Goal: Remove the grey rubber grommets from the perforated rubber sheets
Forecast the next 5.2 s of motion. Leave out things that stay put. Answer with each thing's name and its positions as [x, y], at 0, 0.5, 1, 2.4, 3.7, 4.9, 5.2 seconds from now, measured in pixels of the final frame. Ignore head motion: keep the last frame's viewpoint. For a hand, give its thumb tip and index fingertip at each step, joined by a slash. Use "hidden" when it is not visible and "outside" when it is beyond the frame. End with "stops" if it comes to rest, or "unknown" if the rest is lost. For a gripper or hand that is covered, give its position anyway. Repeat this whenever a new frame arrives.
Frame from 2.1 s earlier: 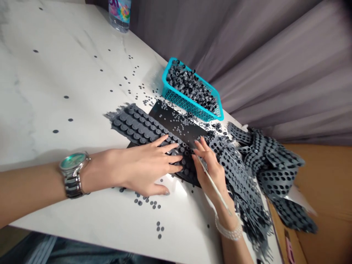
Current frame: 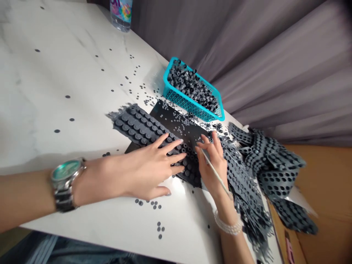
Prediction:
slim pale craft knife: [216, 174] [204, 189] [204, 184] [198, 185] [218, 180] [210, 181] [204, 186]
grey rubber sheet with grommets: [158, 139] [157, 139] [159, 143] [159, 143] [160, 144] stops
right hand: [199, 149]/[196, 147] [185, 160]/[181, 160] [197, 156]/[192, 153] [198, 155]/[194, 153] [201, 152]/[198, 151] [193, 153]/[190, 151] [186, 156]/[181, 154]

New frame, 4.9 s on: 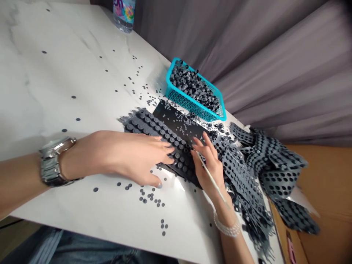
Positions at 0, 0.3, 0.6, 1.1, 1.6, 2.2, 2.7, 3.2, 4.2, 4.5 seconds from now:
slim pale craft knife: [212, 178] [206, 183] [201, 178] [209, 184] [207, 190] [218, 175] [203, 176] [197, 175] [200, 188] [196, 182]
right hand: [195, 151]/[191, 149] [188, 154]/[184, 152] [188, 150]/[184, 149] [191, 157]/[187, 155] [187, 159]/[183, 158] [202, 149]/[200, 148] [183, 150]/[181, 148] [185, 148]/[180, 147] [181, 156]/[176, 153] [189, 151]/[183, 148]

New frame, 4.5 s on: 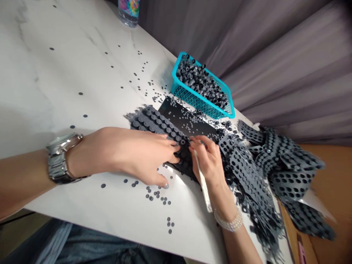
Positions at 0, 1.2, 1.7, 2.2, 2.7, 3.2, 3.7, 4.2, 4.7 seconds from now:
slim pale craft knife: [203, 181] [201, 172] [208, 177] [204, 167] [211, 177] [201, 174] [215, 184] [203, 187] [219, 170]
grey rubber sheet with grommets: [173, 142] [177, 145] [181, 146] stops
left hand: [167, 179]/[178, 162] [171, 185]/[181, 166] [173, 187]/[182, 167] [172, 188]/[180, 166] [173, 189]/[182, 168] [173, 189]/[181, 167] [174, 189]/[182, 169] [174, 188]/[181, 170] [173, 189]/[182, 166]
right hand: [196, 149]/[189, 146] [193, 143]/[189, 142] [188, 148]/[185, 147] [193, 140]/[189, 140] [191, 149]/[188, 148] [191, 146]/[186, 145] [192, 154]/[187, 151] [188, 154]/[181, 153] [200, 144]/[198, 143]

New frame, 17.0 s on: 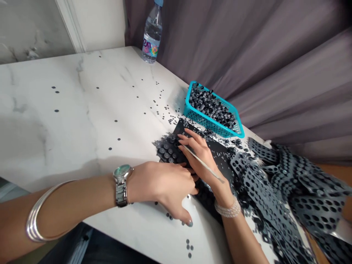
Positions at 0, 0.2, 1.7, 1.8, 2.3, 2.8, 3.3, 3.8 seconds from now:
slim pale craft knife: [203, 164] [200, 165] [207, 139] [209, 138] [209, 165] [198, 176] [195, 177] [205, 155]
right hand: [181, 146]/[177, 143] [180, 145]/[176, 144] [186, 122]/[184, 127] [186, 121]/[184, 126] [182, 148]/[181, 143] [181, 155]/[174, 149] [177, 153]/[171, 149] [189, 135]/[186, 132]

